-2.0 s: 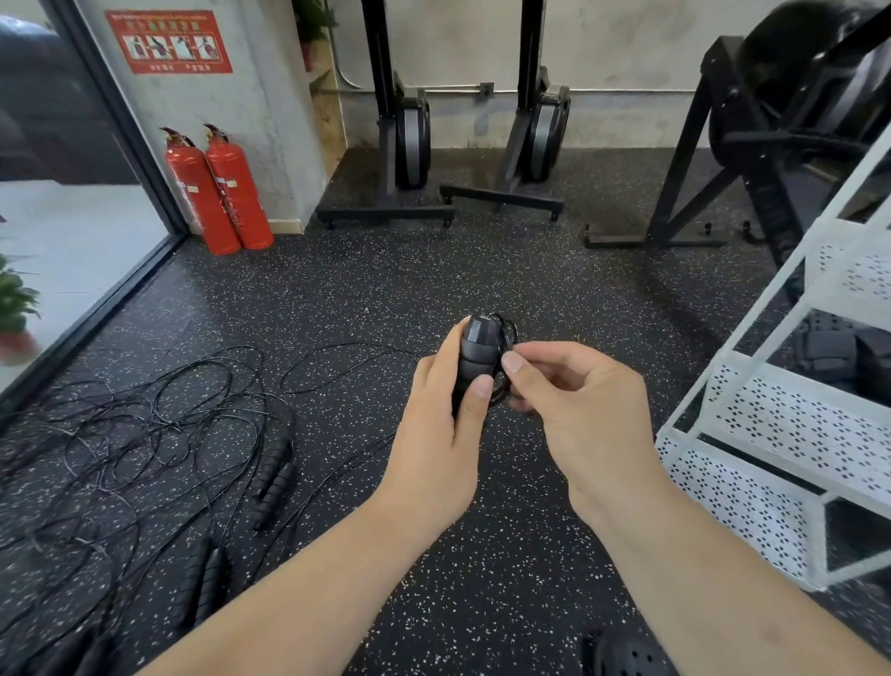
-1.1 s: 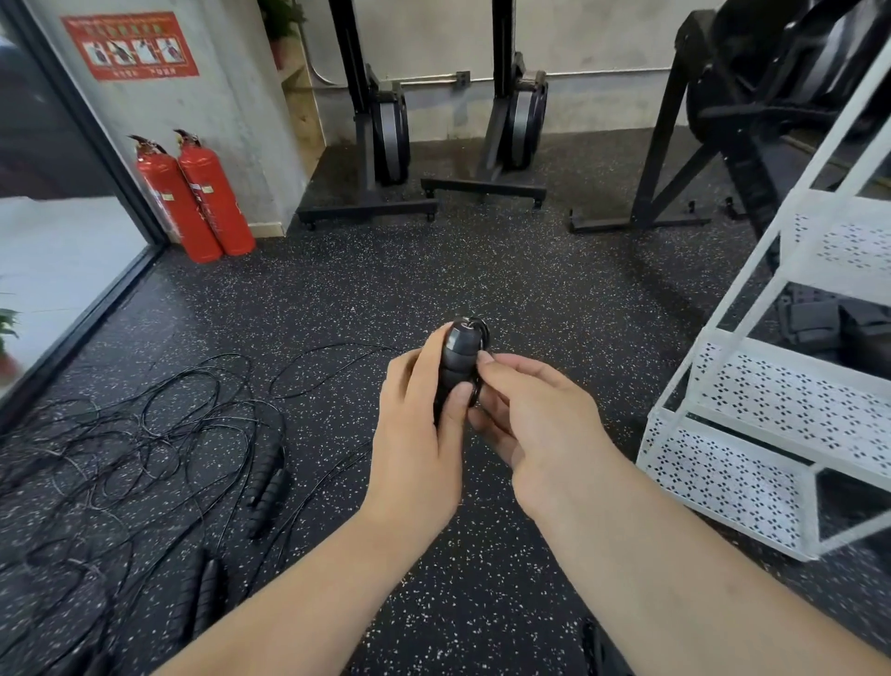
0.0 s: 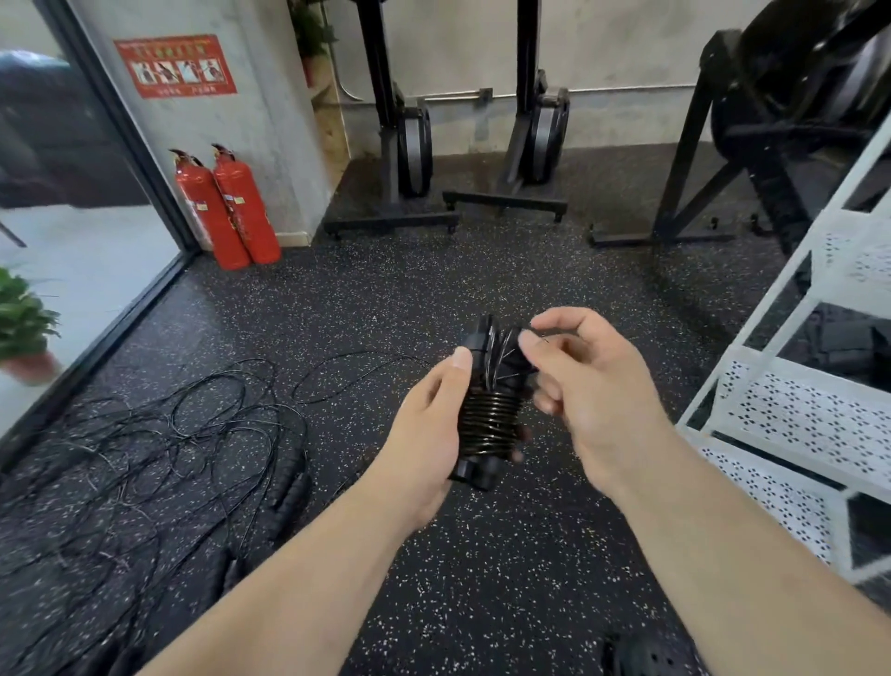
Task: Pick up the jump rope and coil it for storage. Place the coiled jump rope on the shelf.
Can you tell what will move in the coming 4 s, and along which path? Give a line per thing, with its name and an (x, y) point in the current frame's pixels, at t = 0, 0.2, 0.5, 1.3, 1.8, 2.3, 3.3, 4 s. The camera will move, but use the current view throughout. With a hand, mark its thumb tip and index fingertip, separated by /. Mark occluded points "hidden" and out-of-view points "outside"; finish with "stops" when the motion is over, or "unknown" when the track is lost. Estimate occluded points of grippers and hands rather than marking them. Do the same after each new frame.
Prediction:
black jump rope: (490, 407) (504, 409) (544, 423) outside outside outside outside outside
left hand: (473, 353)/(505, 367) (495, 365)/(518, 354) (519, 370)/(546, 384) outside outside outside outside outside
right hand: (526, 342)/(535, 332) (535, 335)/(532, 305) (561, 328)/(539, 350) outside unknown

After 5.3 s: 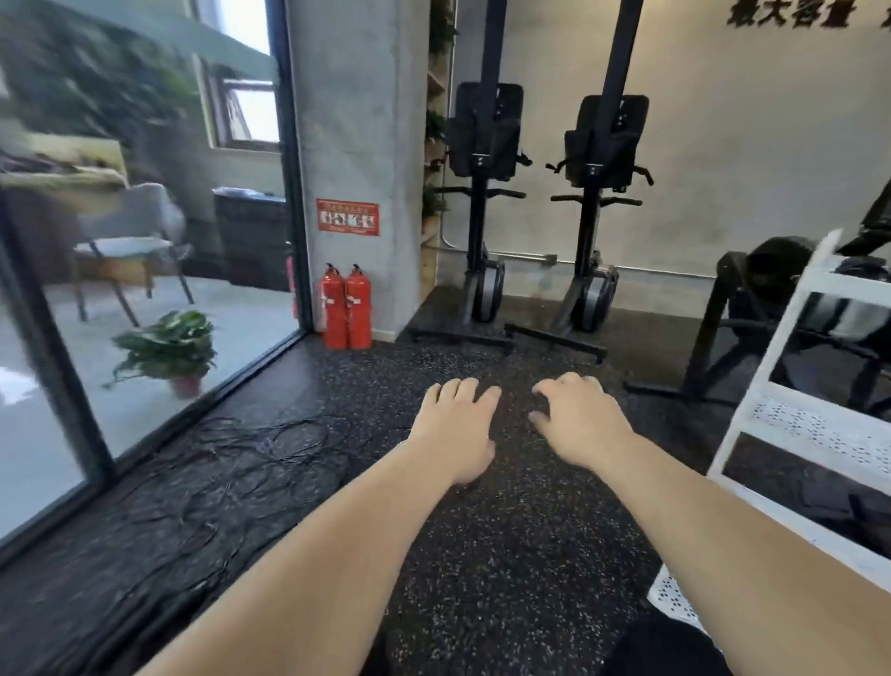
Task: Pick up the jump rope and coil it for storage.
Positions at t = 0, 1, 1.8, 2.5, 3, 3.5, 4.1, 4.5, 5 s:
black jump rope: hidden (342, 517) (342, 517) (352, 506) (370, 473) (420, 342) (495, 273) (530, 365) (533, 438)
left hand: (494, 437)/(494, 377) (261, 538)/(282, 492) (317, 538)/(321, 511) (340, 533)/(337, 499) (376, 489)/(357, 478) (423, 363)/(405, 333) (510, 312)/(476, 262) (539, 412)/(510, 357) (537, 485)/(530, 442)
right hand: (528, 412)/(535, 386) (340, 507)/(338, 495) (351, 530)/(352, 522) (369, 529)/(371, 525) (371, 466)/(377, 483) (418, 342)/(412, 342) (506, 258)/(489, 260) (538, 353)/(527, 346) (538, 435)/(530, 428)

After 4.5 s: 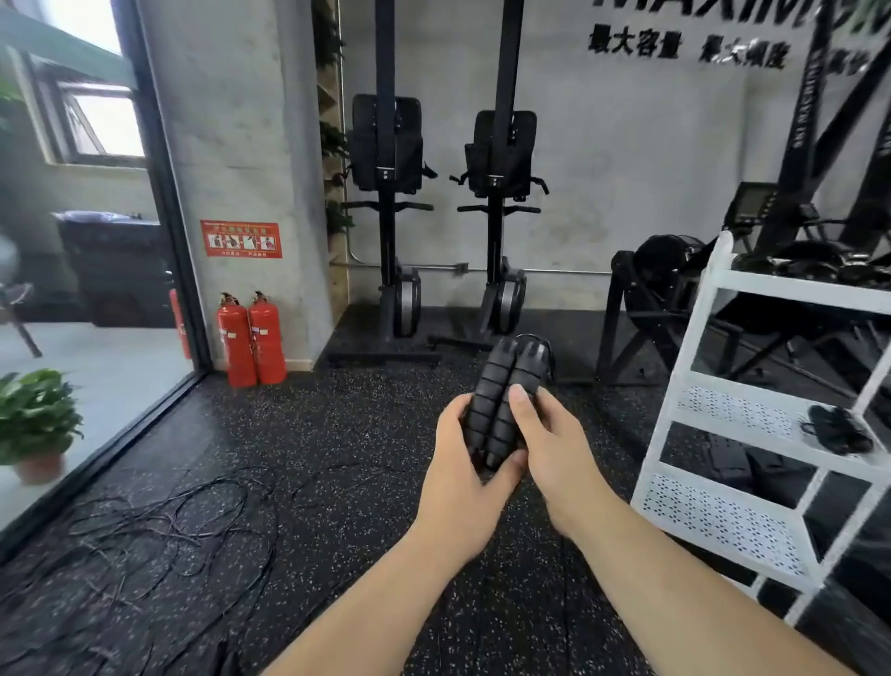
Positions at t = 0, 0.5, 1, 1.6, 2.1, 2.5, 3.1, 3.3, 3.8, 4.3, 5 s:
black jump rope: (504, 401) (506, 473) (506, 464) (501, 478) (492, 479) (460, 473) (415, 446) (447, 462) (440, 468) (475, 485) (480, 488)
left hand: (523, 453)/(483, 396) (519, 524)/(504, 478) (507, 507)/(500, 463) (506, 517)/(476, 450) (489, 507)/(469, 462) (464, 488)/(449, 471) (435, 462)/(426, 448) (472, 478)/(469, 455) (466, 474)/(466, 447) (498, 490)/(504, 463) (504, 494)/(505, 471)
right hand: (514, 388)/(499, 380) (514, 470)/(503, 463) (508, 457)/(506, 460) (500, 462)/(503, 467) (484, 468)/(484, 472) (510, 464)/(513, 471) (542, 436)/(534, 450) (535, 442)/(527, 457) (502, 475)/(502, 493) (497, 473)/(494, 487) (502, 472)/(503, 490)

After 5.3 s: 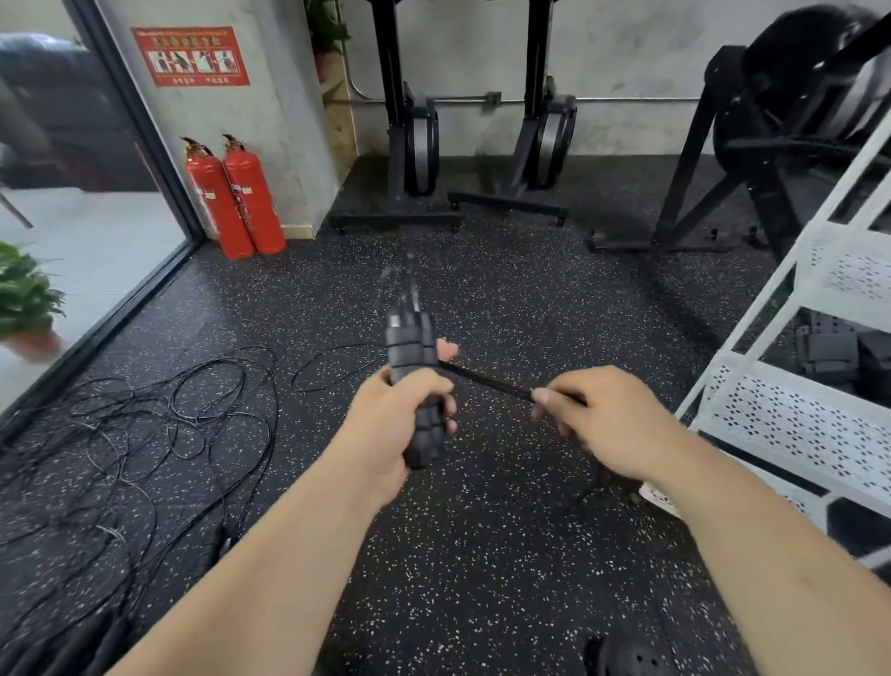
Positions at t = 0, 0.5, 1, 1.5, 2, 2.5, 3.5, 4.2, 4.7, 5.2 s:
black jump rope: (416, 386) (478, 422) (416, 391) (396, 379) (460, 410) (481, 422) (422, 388) (435, 416) (473, 410) (430, 391)
left hand: (452, 391)/(457, 353) (510, 437)/(518, 403) (453, 392)/(452, 350) (434, 381)/(440, 348) (495, 418)/(500, 380) (515, 432)/(520, 398) (457, 390)/(461, 356) (455, 438)/(457, 417) (467, 443)/(489, 375) (465, 348)/(457, 360)
right hand: (536, 387)/(540, 420) (509, 395)/(522, 425) (546, 368)/(543, 398) (539, 389)/(539, 422) (514, 397)/(526, 433) (517, 395)/(530, 427) (517, 399)/(522, 417) (569, 362)/(551, 394) (559, 336)/(537, 331) (507, 359)/(494, 364)

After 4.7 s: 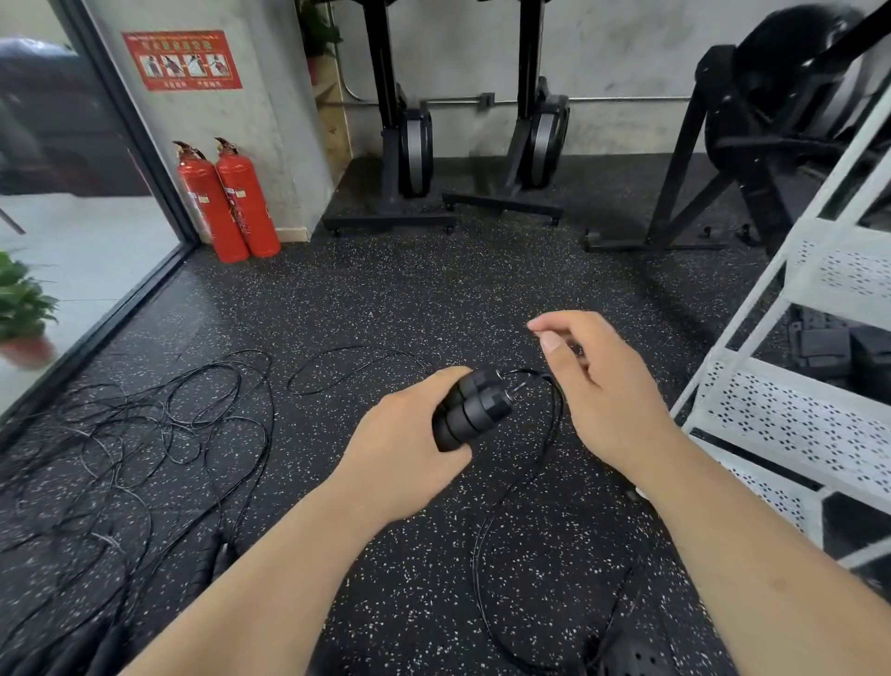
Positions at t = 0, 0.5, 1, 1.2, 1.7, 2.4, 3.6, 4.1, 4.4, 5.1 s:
black jump rope: (466, 411) (422, 393) (385, 402) (398, 408) (480, 372) (504, 446) (402, 408) (505, 491) (515, 458) (431, 433)
left hand: (461, 443)/(482, 375) (457, 349)/(450, 361) (416, 372)/(423, 381) (415, 374)/(442, 375) (489, 370)/(441, 362) (497, 463)/(487, 400) (403, 426)/(381, 411) (491, 503)/(492, 461) (501, 492)/(503, 428) (420, 450)/(406, 423)
right hand: (550, 335)/(529, 331) (499, 359)/(487, 365) (444, 421)/(431, 403) (431, 427)/(427, 386) (524, 359)/(499, 376) (512, 383)/(508, 443) (466, 439)/(475, 462) (510, 428)/(521, 430) (524, 386)/(535, 431) (458, 489)/(494, 524)

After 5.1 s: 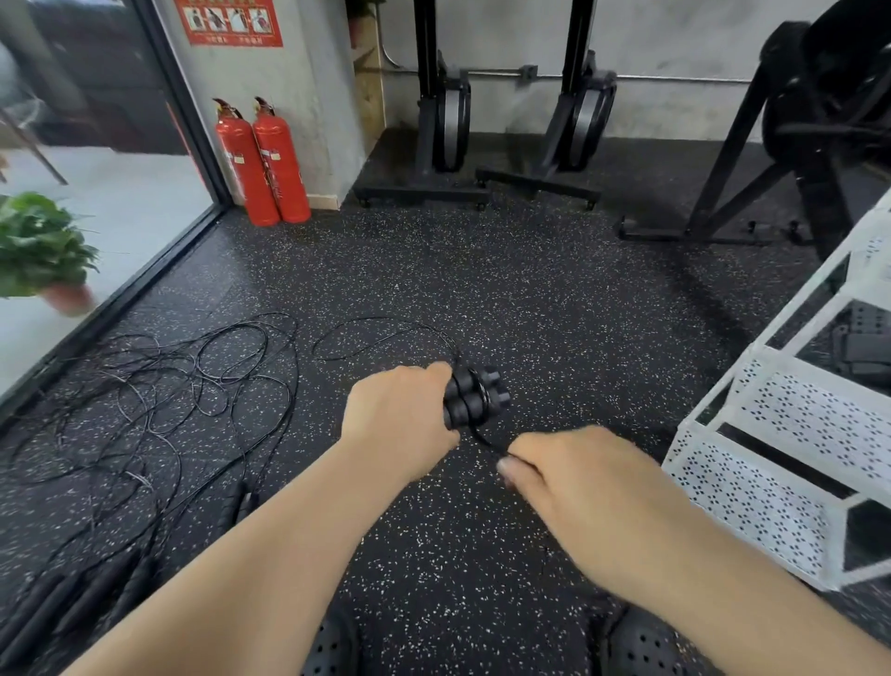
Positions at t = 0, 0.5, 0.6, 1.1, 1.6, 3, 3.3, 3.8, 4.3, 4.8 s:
black jump rope: (468, 399) (557, 485) (564, 478) (552, 415) (455, 381) (513, 386) (469, 382) (545, 475) (569, 489) (550, 412)
left hand: (452, 416)/(440, 389) (536, 490)/(532, 456) (540, 495)/(536, 451) (555, 458)/(543, 407) (462, 409)/(435, 369) (514, 426)/(504, 361) (476, 413)/(455, 356) (514, 497)/(541, 441) (541, 527)/(556, 441) (546, 466)/(550, 381)
right hand: (497, 453)/(530, 490) (563, 437)/(574, 427) (573, 425)/(576, 419) (589, 410)/(565, 424) (506, 466)/(520, 486) (551, 415)/(557, 442) (524, 444)/(524, 443) (551, 440)/(570, 433) (575, 435)/(588, 424) (590, 422)/(580, 454)

